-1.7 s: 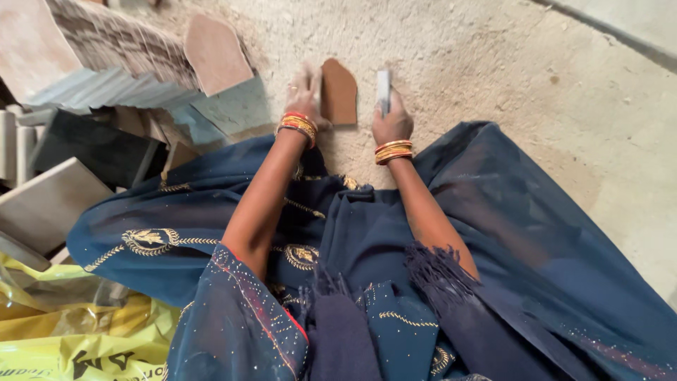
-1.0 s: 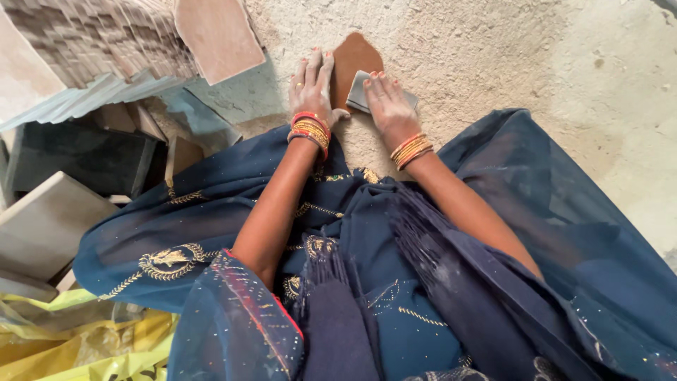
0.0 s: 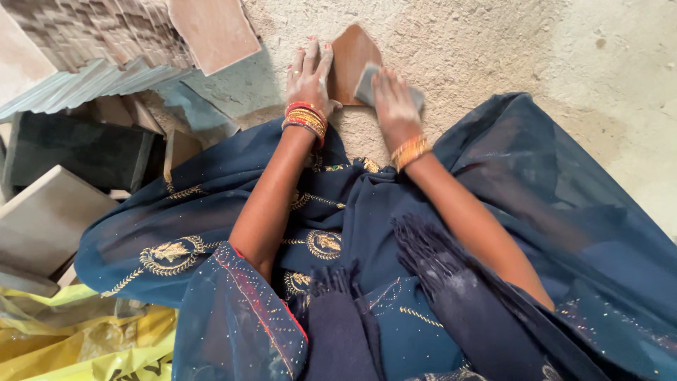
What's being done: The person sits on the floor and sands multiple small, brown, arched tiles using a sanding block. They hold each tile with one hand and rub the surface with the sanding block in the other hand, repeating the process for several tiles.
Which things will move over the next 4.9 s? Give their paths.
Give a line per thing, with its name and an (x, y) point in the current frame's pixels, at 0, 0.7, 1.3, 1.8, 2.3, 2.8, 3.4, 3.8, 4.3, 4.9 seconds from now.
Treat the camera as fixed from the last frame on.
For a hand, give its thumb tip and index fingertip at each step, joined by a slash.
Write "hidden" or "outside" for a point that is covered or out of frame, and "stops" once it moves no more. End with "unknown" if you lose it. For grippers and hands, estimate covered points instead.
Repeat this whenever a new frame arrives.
brown arched tile: (353, 67) (352, 66) (351, 62) (349, 63) (350, 63) (335, 70) (327, 74) (336, 63) (350, 60) (348, 60)
gray sanding block: (388, 89) (388, 87) (383, 67) (378, 98) (374, 92) (361, 54) (354, 55) (360, 44) (376, 85) (381, 87)
left hand: (335, 108)/(329, 44) (329, 109)/(328, 45) (331, 97)/(331, 36) (329, 105)/(324, 46) (333, 106)/(324, 46) (329, 105)/(316, 50) (324, 103)/(309, 51) (332, 99)/(316, 60) (334, 100)/(323, 40) (328, 103)/(322, 43)
right hand: (383, 87)/(373, 60) (382, 93)/(370, 65) (374, 81)/(369, 49) (368, 97)/(359, 66) (361, 91)/(355, 61) (339, 74)/(345, 37) (333, 72)/(338, 40) (340, 70)/(345, 35) (367, 92)/(356, 62) (375, 90)/(361, 60)

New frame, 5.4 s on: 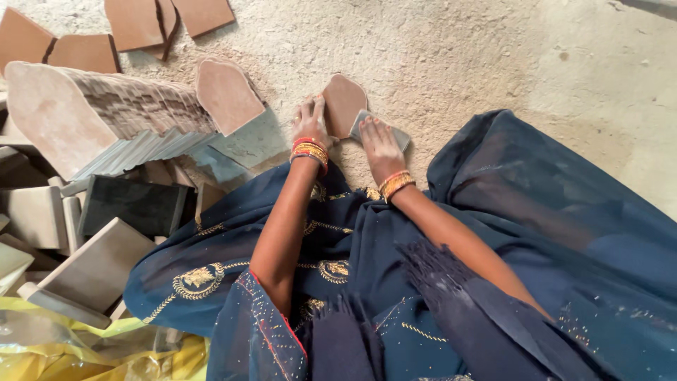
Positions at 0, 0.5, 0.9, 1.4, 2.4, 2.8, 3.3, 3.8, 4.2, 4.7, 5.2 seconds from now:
brown arched tile: (345, 106) (339, 98) (337, 113) (336, 117) (344, 108) (344, 125) stops
gray sanding block: (380, 132) (375, 90) (399, 90) (377, 119) (376, 96) (374, 148) (367, 104) (363, 106) (379, 135) (381, 151) (379, 136)
left hand: (339, 142)/(319, 94) (370, 116)/(308, 85) (322, 130)/(338, 80) (352, 150)/(302, 101) (351, 133)/(311, 113) (337, 154)/(318, 112) (343, 159)/(323, 113) stops
right hand: (369, 130)/(359, 106) (376, 101)/(361, 73) (406, 112)/(394, 80) (368, 127)/(358, 109) (380, 113)/(360, 84) (375, 154)/(364, 134) (363, 123)/(352, 102) (356, 128)/(353, 104) (372, 141)/(361, 119) (377, 146)/(363, 124) (376, 141)/(362, 120)

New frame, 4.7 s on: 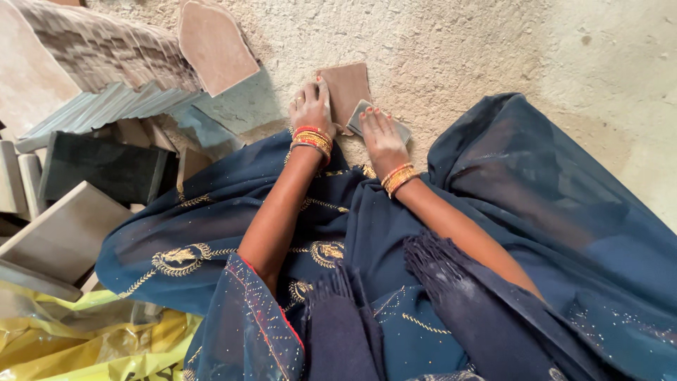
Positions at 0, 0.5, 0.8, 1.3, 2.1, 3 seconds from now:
gray sanding block: (379, 125) (378, 109) (378, 88) (377, 117) (371, 63) (371, 126)
left hand: (337, 129)/(319, 78) (337, 130)/(317, 77) (337, 130)/(317, 76) (326, 110)/(319, 72) (325, 125)/(320, 74) (329, 125)/(323, 78)
right hand: (375, 119)/(362, 94) (374, 113)/(362, 89) (371, 102)/(362, 78) (374, 121)/(360, 99) (363, 88)/(357, 60) (364, 127)/(356, 102)

